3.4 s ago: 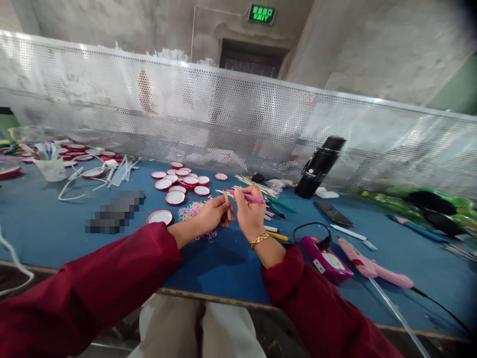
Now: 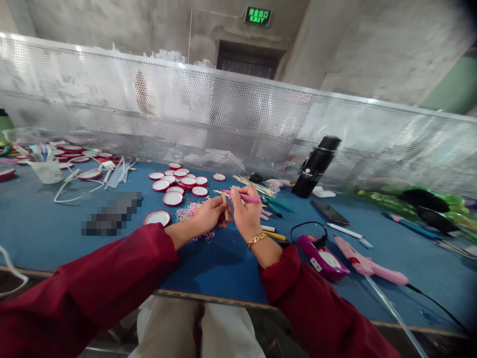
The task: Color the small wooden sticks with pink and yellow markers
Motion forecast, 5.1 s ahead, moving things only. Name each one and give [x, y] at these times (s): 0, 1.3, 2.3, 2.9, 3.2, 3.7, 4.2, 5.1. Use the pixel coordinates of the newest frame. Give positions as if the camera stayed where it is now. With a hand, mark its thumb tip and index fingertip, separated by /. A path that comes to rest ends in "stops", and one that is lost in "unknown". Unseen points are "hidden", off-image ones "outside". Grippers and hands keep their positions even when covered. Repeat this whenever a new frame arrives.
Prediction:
small wooden stick: [223, 194] [221, 190] [230, 198] stops
right hand: [235, 189]/[236, 196] [227, 195]/[234, 188] [249, 184]/[236, 183] [237, 189]/[239, 191] stops

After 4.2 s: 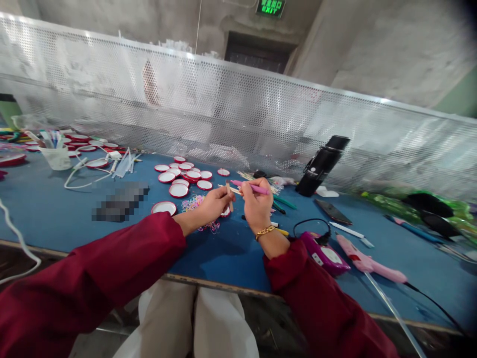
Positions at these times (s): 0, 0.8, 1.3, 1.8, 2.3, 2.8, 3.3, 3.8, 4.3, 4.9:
small wooden stick: [230, 197] [229, 197] [230, 197] [230, 197] [231, 195] [235, 196] [235, 194] [235, 192] [236, 188] [235, 186]
small wooden stick: [237, 192] [236, 191] [235, 190] [234, 190] [230, 187] [230, 188] [227, 187] [227, 187] [226, 187] [239, 184]
right hand: [245, 184]/[245, 187] [245, 183]/[245, 187] [245, 184]/[245, 188] [244, 184]/[245, 189] [234, 187]/[242, 179] stops

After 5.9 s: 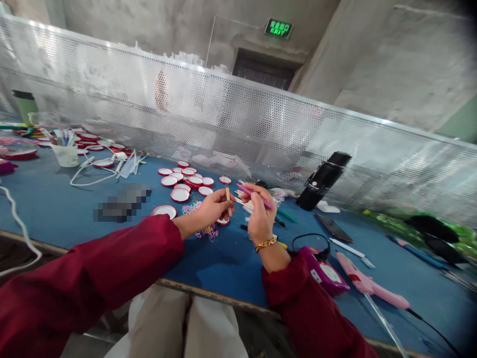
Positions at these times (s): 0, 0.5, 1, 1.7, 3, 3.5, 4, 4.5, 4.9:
left hand: [236, 202]/[235, 200] [237, 196]/[232, 207] stops
right hand: [255, 192]/[246, 186] [243, 194]/[245, 200] stops

